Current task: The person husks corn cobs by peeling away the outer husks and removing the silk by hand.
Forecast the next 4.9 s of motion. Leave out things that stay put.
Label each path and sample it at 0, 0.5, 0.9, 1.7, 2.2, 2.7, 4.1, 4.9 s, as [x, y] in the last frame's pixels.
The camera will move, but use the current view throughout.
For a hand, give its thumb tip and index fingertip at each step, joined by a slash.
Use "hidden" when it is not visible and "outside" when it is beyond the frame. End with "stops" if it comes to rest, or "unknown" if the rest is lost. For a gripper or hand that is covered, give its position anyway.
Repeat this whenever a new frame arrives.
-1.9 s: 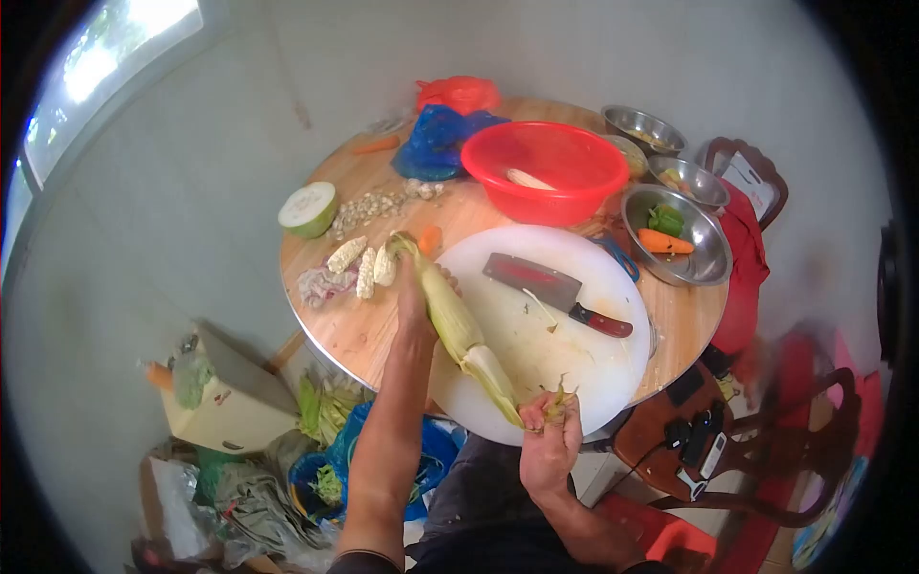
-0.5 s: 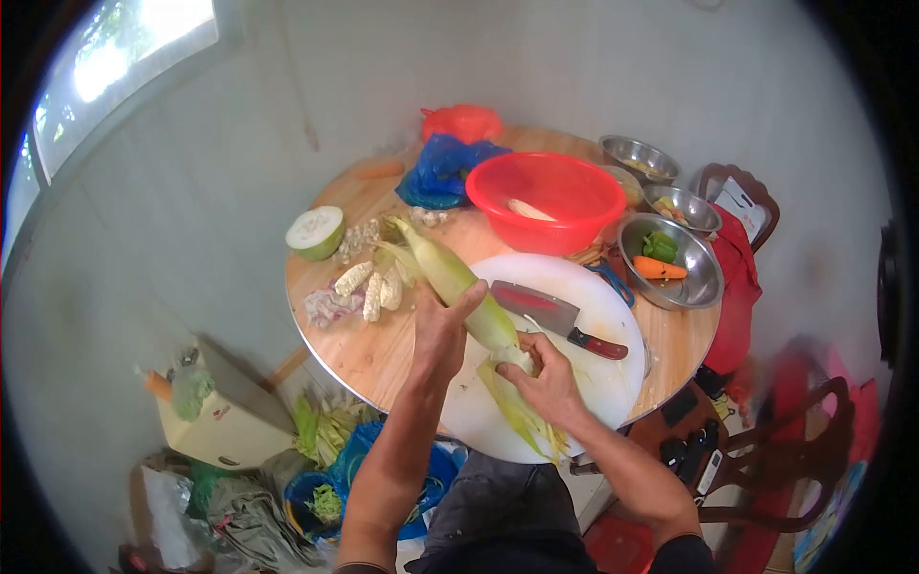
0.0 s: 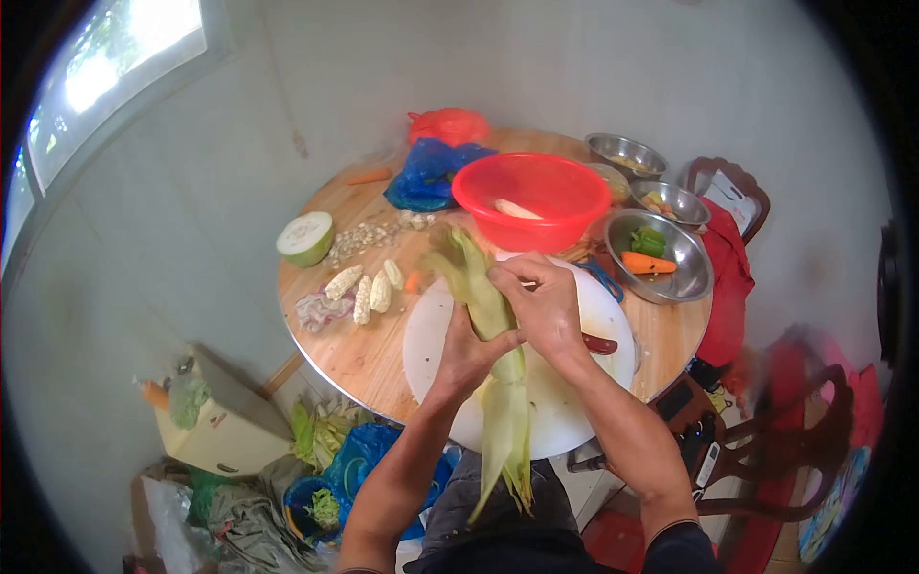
large ear of corn: [484, 301] [480, 300] [476, 298] [386, 286] [266, 260] [275, 301] [359, 354] [309, 348]
green corn husk: hidden [520, 298] [514, 332] [528, 428] [392, 381] hidden hidden hidden
green corn husk strip: hidden hidden hidden hidden hidden hidden [475, 362] [366, 393]
left hand: [527, 334]/[493, 281] [498, 332]/[488, 291] [466, 272]/[483, 281] [351, 240]/[375, 246] [244, 207]/[252, 210] [246, 253]/[268, 258] [334, 307]/[345, 315] [280, 302]/[295, 314]
right hand: [491, 279]/[494, 268] [543, 290]/[529, 290] [551, 306]/[542, 300] [573, 388]/[563, 399] [470, 328]/[447, 350] [358, 333]/[347, 322] [466, 363]/[457, 377] [332, 412]/[328, 379]

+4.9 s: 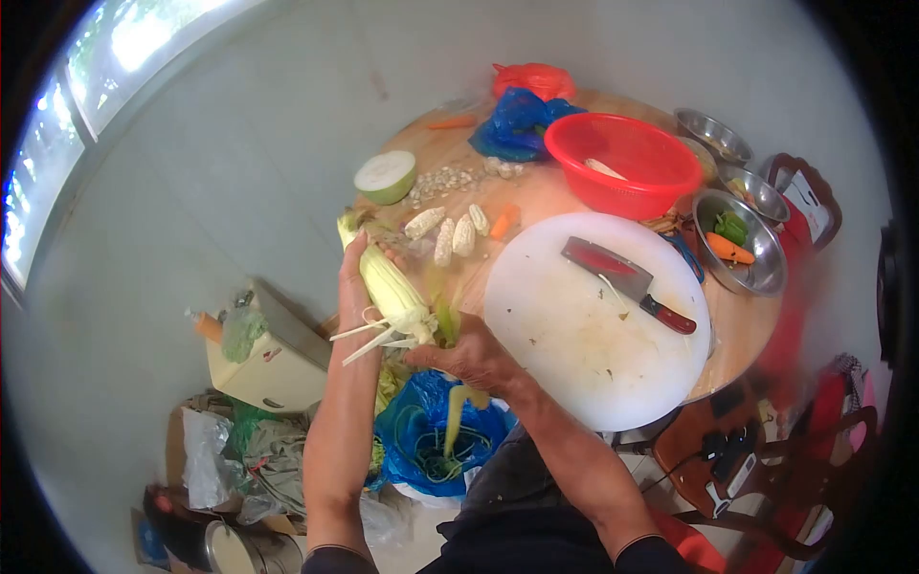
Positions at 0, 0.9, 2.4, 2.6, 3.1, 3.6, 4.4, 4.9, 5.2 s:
large ear of corn: [389, 284] [261, 327] [447, 317] [434, 310] [407, 299] [400, 297] [292, 272] [408, 256] [460, 257]
green corn husk strip: [449, 337] [354, 319] hidden hidden hidden hidden hidden hidden hidden
left hand: [362, 232]/[377, 247] [232, 294]/[240, 297] [413, 295]/[444, 286] [405, 277]/[436, 279] [376, 242]/[398, 252] [369, 236]/[389, 236] [280, 223]/[277, 221] [410, 228]/[406, 216] [450, 219]/[471, 225]
right hand: [411, 354]/[409, 318] [351, 316]/[364, 286] [506, 329]/[498, 315] [520, 320]/[504, 315] [520, 381]/[505, 393] [452, 342]/[454, 362] [472, 313]/[484, 318] [436, 238]/[438, 238] [479, 217]/[475, 217]

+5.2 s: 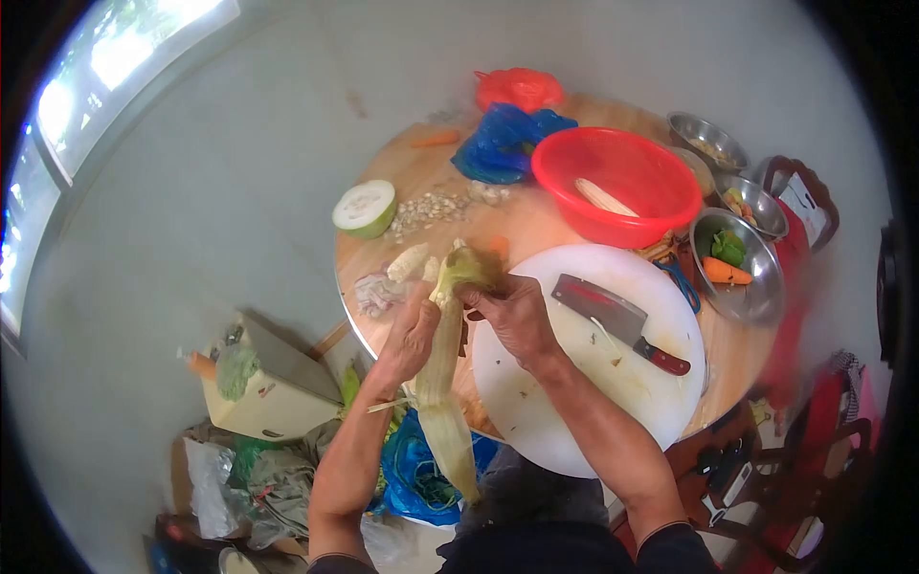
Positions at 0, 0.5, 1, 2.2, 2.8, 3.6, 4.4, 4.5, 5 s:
large ear of corn: [442, 330] [456, 324] [408, 326] [408, 374] [420, 365] [380, 360] [359, 377] [361, 375] [357, 367]
left hand: [429, 295]/[454, 288] [482, 320]/[469, 291] [383, 287]/[394, 279] [390, 324]/[406, 312] [442, 359]/[427, 323] [355, 337]/[378, 332] [326, 333]/[336, 339] [329, 333]/[339, 340] [367, 362]/[350, 337]
right hand: [461, 289]/[456, 283] [478, 295]/[472, 291] [528, 291]/[516, 282] [416, 361]/[435, 326] [440, 320]/[425, 323] [488, 342]/[484, 372] [480, 412]/[480, 436] [481, 412]/[478, 436] [419, 393]/[414, 378]

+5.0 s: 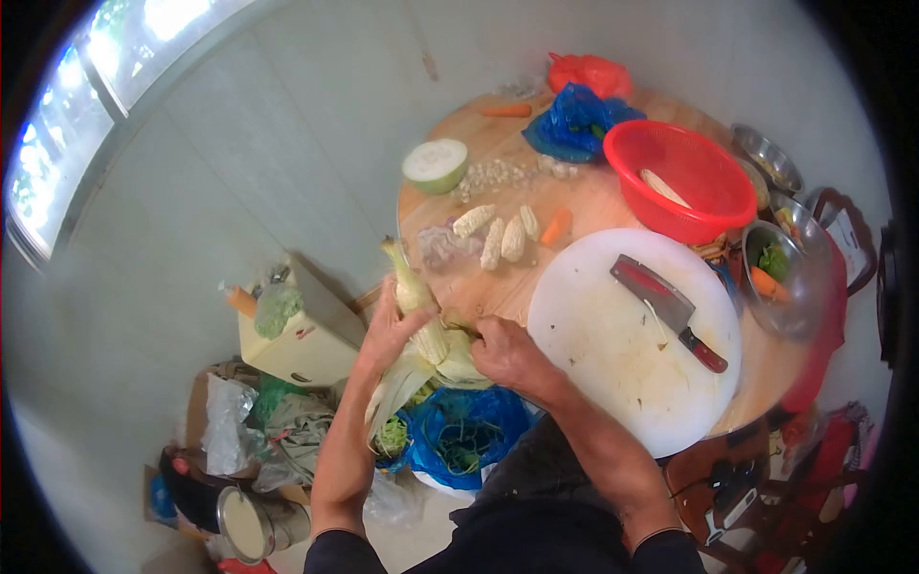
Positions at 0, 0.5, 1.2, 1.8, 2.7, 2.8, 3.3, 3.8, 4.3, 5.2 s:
large ear of corn: [419, 307] [457, 321] [444, 321] [398, 301] [450, 326] [454, 324] [455, 321] [447, 322] [438, 316] [367, 343]
left hand: [431, 302]/[416, 277] [484, 337]/[460, 283] [437, 302]/[437, 272] [360, 279]/[377, 248] [454, 327]/[453, 278] [462, 326]/[459, 281] [443, 299]/[449, 268] [425, 292]/[444, 273] [415, 285]/[430, 264] [335, 317]/[347, 301]
right hand: [476, 342]/[472, 327] [460, 308]/[475, 292] [529, 281]/[518, 280] [530, 343]/[515, 339] [467, 313]/[470, 301] [480, 301]/[481, 291] [476, 304]/[483, 285] [484, 325]/[492, 319] [486, 295]/[476, 300] [387, 325]/[409, 290]

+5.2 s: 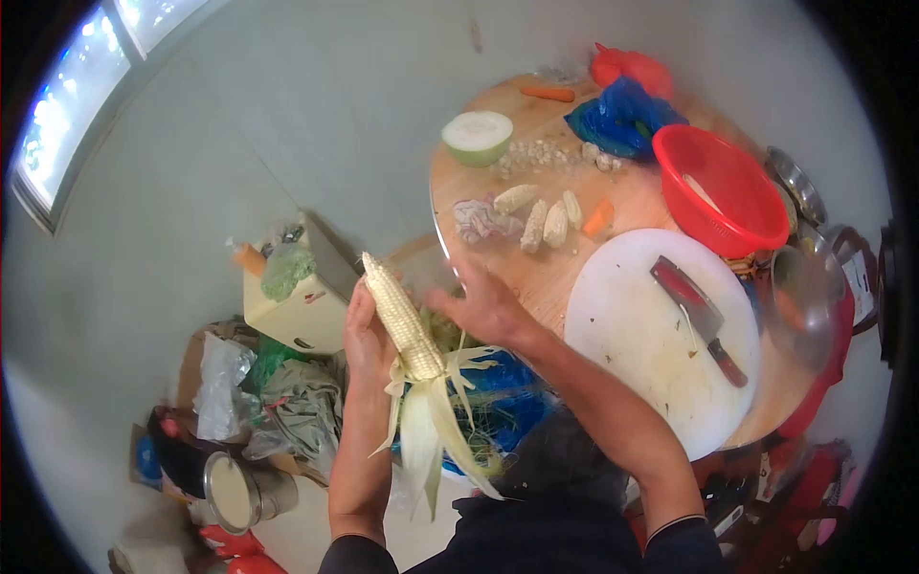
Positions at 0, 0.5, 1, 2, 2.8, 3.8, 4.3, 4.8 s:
large ear of corn: [401, 319] [447, 297] [478, 293] [491, 296] [489, 288] [469, 293] [484, 293] [490, 298]
left hand: [368, 286]/[382, 270] [399, 263]/[431, 247] [412, 261]/[424, 258] [447, 319]/[458, 314] [440, 332]/[446, 315] [439, 260]/[442, 243] [444, 251]/[454, 244] [450, 252]/[467, 253]
right hand: [428, 301]/[452, 264] [456, 354]/[469, 321] [489, 360]/[475, 329] [524, 361]/[482, 340] [498, 353]/[506, 310] [510, 349]/[510, 309] [519, 369]/[501, 330] [528, 358]/[507, 322]

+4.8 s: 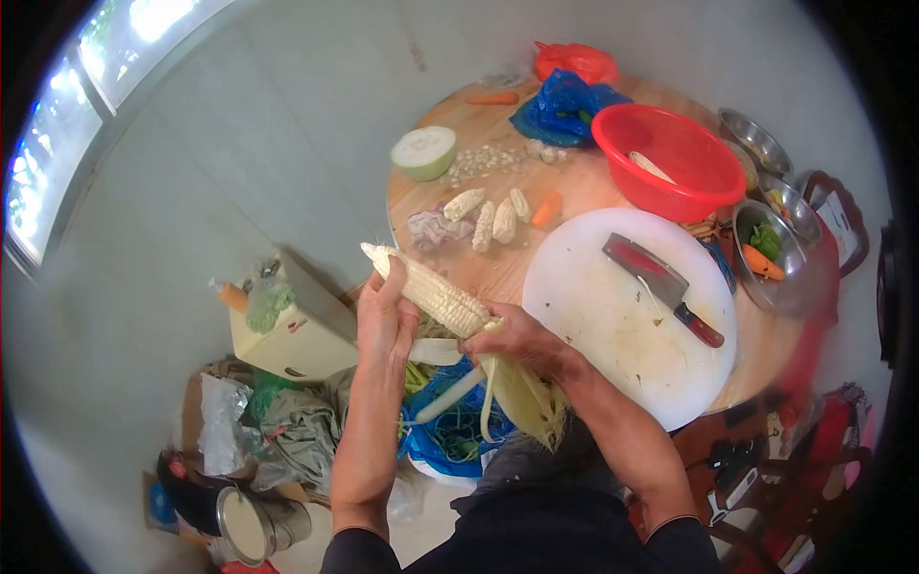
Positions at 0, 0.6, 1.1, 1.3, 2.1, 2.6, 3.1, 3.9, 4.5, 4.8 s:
large ear of corn: [431, 294] [413, 289] [402, 287] [398, 300] [365, 339] [458, 363] [482, 385] [475, 379] [483, 393] [495, 395]
pale corn husks with silk: hidden [534, 407] [531, 397] [466, 400] hidden hidden hidden hidden hidden hidden
left hand: [390, 258]/[409, 258] [454, 287]/[442, 276] [452, 290]/[441, 280] [395, 273]/[403, 280] [327, 327]/[364, 313] [409, 334]/[424, 310] [445, 347]/[460, 345] [414, 341]/[435, 336] [437, 351]/[458, 331] [463, 354]/[462, 369]
right hand: [469, 343]/[453, 315] [450, 355]/[460, 344] [461, 345]/[476, 339] [446, 377]/[461, 367] [416, 313]/[426, 292] [479, 406]/[494, 376] [491, 425]/[517, 385] [470, 419]/[490, 392] [514, 398]/[477, 422] [523, 396]/[488, 428]

